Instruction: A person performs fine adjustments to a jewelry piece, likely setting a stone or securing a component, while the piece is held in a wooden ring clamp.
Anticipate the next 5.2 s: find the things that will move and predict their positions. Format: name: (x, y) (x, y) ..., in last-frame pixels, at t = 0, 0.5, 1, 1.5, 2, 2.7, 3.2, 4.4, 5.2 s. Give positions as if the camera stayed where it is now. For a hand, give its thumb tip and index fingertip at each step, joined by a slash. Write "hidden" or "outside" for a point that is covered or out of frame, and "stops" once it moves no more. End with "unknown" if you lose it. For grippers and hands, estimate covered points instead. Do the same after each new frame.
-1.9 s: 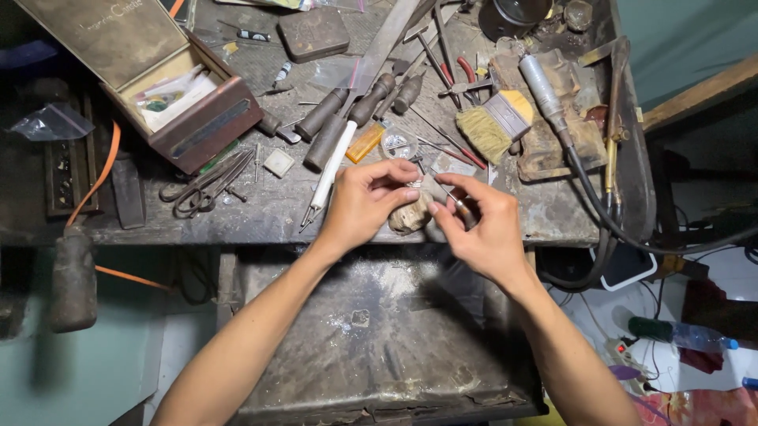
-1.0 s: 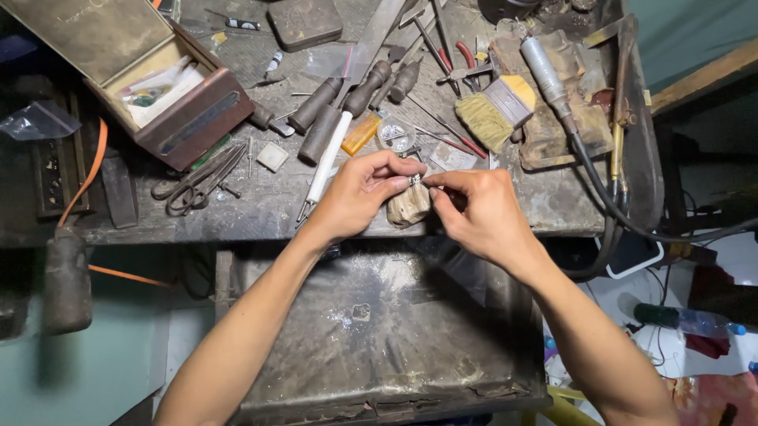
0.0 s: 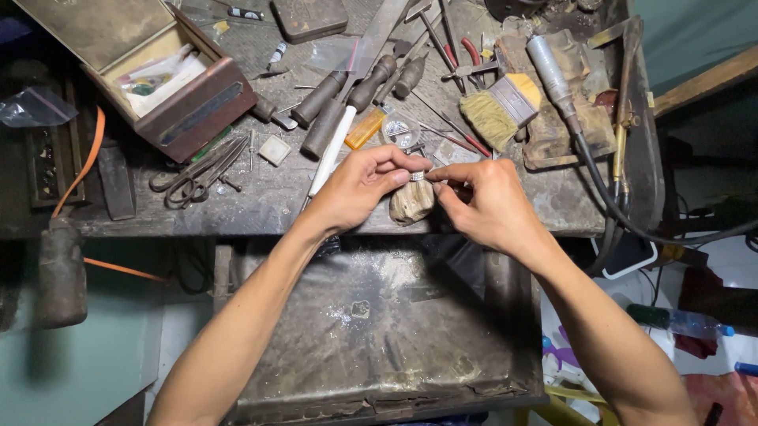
right hand: (443, 186)/(428, 176) (443, 189)/(429, 180) (445, 186)/(431, 179) (446, 184)/(431, 177) (440, 193)/(439, 193) (441, 196)/(447, 202) (441, 188)/(443, 191) (447, 189)/(432, 182) (444, 187)/(430, 180)

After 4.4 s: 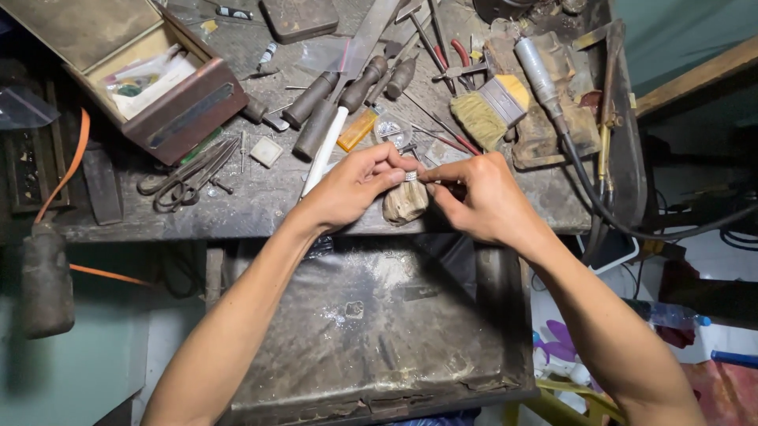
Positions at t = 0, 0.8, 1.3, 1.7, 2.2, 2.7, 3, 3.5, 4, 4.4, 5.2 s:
right hand: (439, 189)/(425, 183) (436, 188)/(422, 181) (436, 186)/(422, 180) (434, 186)/(421, 177) (435, 186)/(421, 178) (435, 187)/(421, 179) (433, 194)/(426, 191) (431, 195)/(437, 197) (431, 194)/(434, 194) (435, 191)/(436, 194) (435, 189)/(428, 186)

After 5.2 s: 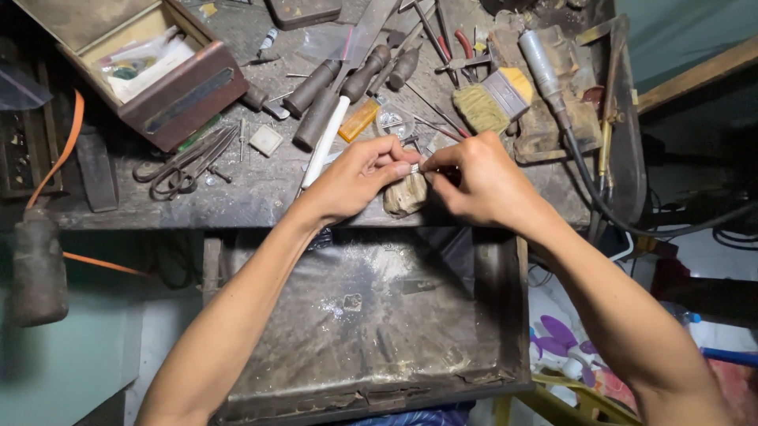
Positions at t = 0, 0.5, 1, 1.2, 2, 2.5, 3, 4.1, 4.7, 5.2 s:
right hand: (437, 182)/(430, 178) (434, 181)/(422, 173) (436, 183)/(423, 175) (433, 189)/(427, 190) (431, 188)/(440, 191) (440, 186)/(427, 178) (437, 182)/(424, 174) (433, 183)/(440, 185) (431, 190)/(443, 194) (433, 189)/(444, 196)

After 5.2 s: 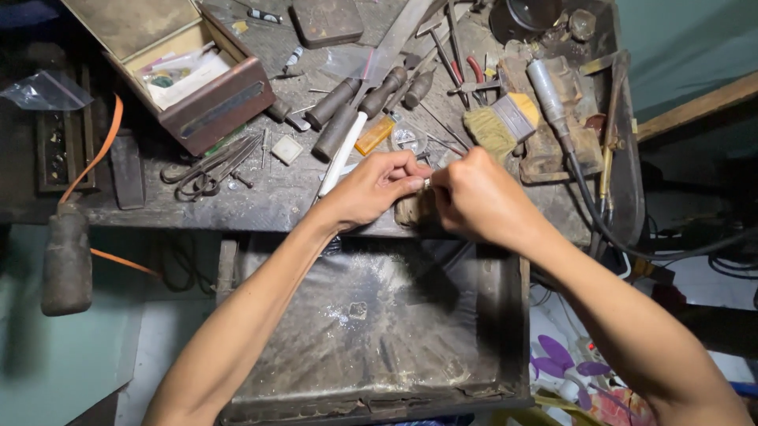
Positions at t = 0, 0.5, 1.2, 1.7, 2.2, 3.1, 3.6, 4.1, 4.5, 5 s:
right hand: (443, 203)/(454, 210) (443, 205)/(450, 205) (444, 196)/(451, 199) (451, 200)/(437, 191) (446, 196)/(434, 188) (443, 201)/(437, 197) (447, 203)/(451, 208) (443, 199)/(449, 205) (443, 198)/(446, 199) (441, 197)/(448, 198)

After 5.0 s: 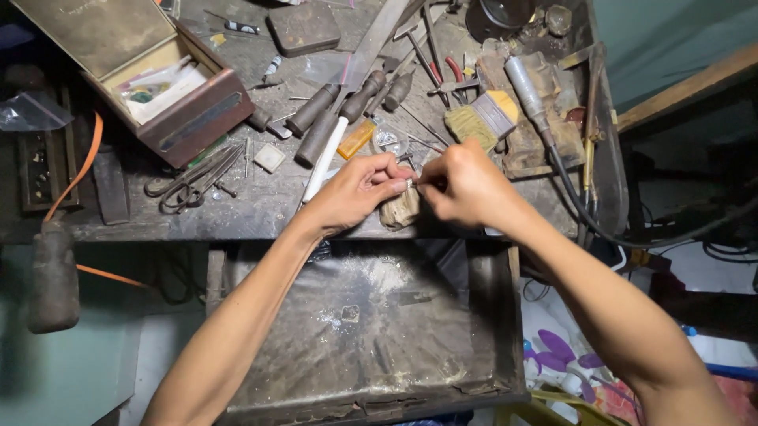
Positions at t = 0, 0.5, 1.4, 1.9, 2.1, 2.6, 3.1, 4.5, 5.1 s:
right hand: (424, 197)/(430, 197) (425, 192)/(432, 194) (428, 193)/(428, 194) (432, 197)/(419, 188) (429, 197)/(415, 189) (429, 195)/(416, 186) (428, 194)/(415, 185) (427, 199)/(425, 200) (425, 192)/(429, 195)

